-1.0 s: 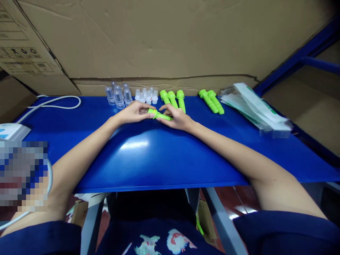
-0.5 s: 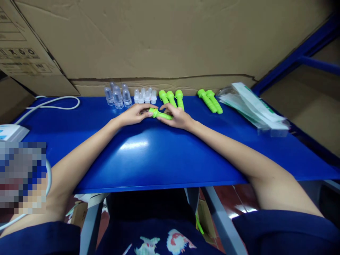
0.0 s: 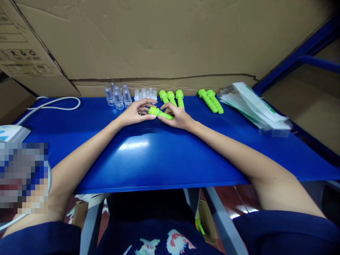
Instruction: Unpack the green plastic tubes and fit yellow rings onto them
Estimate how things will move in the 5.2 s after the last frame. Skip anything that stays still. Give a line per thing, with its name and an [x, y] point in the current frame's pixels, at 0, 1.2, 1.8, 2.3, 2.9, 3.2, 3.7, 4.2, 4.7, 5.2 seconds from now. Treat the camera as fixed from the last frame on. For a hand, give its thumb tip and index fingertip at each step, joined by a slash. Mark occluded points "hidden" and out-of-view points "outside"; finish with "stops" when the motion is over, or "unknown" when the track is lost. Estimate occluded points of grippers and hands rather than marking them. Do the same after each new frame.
green plastic tube: [160, 113] [159, 117] [164, 116] stops
yellow plastic ring: [151, 110] [149, 115] [156, 103] [155, 105] [154, 106] [155, 106] [156, 106] [156, 107] [158, 102] [159, 104]
left hand: [156, 119]/[157, 106] [148, 122]/[152, 117] [156, 106]/[150, 104] [151, 105]/[149, 106] [150, 108]/[150, 109] [150, 107]/[149, 110] [151, 108]/[150, 111] [152, 109]/[150, 112] [157, 107]/[154, 103] [157, 108]/[155, 105]
right hand: [158, 119]/[159, 111] [155, 123]/[159, 115] [158, 109]/[159, 105] [157, 110]/[160, 106] [155, 112]/[158, 107] [154, 112]/[157, 108] [156, 111]/[160, 103] [156, 111]/[159, 105] [157, 110]/[158, 97] [157, 111]/[158, 99]

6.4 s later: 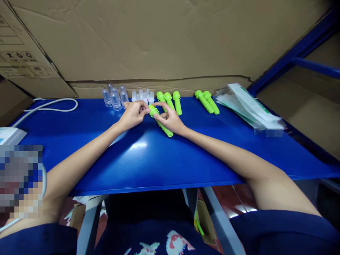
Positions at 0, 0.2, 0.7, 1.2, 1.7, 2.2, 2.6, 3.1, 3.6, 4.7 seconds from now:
yellow plastic ring: [152, 110] [153, 109] [154, 106] [154, 105] [152, 109] [153, 109] [153, 109] [153, 110] [152, 108] [153, 103]
left hand: [149, 111]/[148, 112] [148, 110]/[148, 111] [151, 107]/[149, 108] [155, 108]/[153, 102] [153, 104]/[150, 104] [154, 105]/[150, 105] [155, 106]/[151, 105] [155, 106]/[151, 106] [155, 108]/[151, 105] [153, 105]/[149, 100]

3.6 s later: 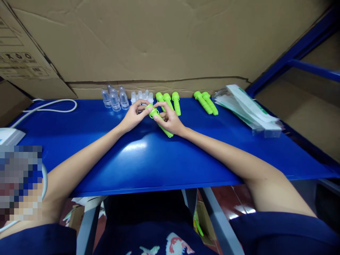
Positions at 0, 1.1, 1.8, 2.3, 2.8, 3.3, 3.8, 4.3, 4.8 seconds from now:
yellow plastic ring: [151, 109] [153, 104] [156, 103] [155, 104] stops
right hand: [152, 116]/[152, 109] [152, 112]/[153, 104] [151, 114]/[147, 113] [151, 114]/[147, 114] [150, 115]/[147, 115] stops

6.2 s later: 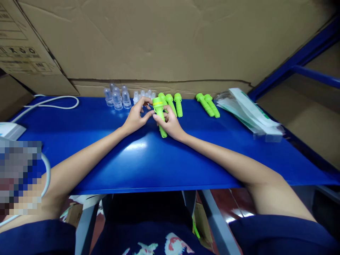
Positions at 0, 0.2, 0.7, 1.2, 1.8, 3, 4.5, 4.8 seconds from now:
left hand: [156, 112]/[153, 104] [155, 109]/[153, 104] [157, 108]/[156, 105] [157, 107]/[155, 106] [154, 108]/[153, 107] [160, 113]/[161, 110] [157, 109]/[155, 106] [157, 109]/[155, 107]
right hand: [152, 115]/[159, 111] [152, 115]/[159, 111] [152, 115]/[160, 112] [152, 115]/[161, 113] [153, 113]/[159, 113] [148, 119]/[152, 115] [151, 120]/[153, 118] [151, 121]/[154, 118]

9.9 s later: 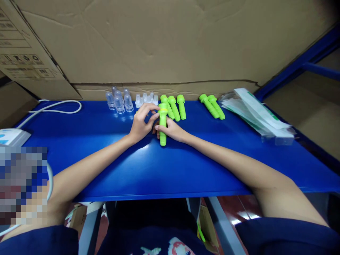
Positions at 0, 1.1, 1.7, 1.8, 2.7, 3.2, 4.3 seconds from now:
green plastic tube: [163, 124] [166, 124] [168, 120] [168, 120] [167, 117] [163, 117] [162, 116]
yellow plastic ring: [163, 110] [165, 110] [169, 108] [169, 107] [168, 108] [164, 107] [159, 109]
left hand: [158, 113]/[159, 111] [161, 115]/[161, 112] [162, 119]/[165, 109] [162, 119]/[164, 108] [161, 121]/[163, 106] [158, 118]/[159, 99] [153, 113]/[162, 104]
right hand: [152, 129]/[155, 121] [155, 126]/[158, 122] [155, 119]/[160, 113] [156, 118]/[160, 110] [156, 118]/[158, 106] [153, 124]/[163, 97] [155, 123]/[161, 105]

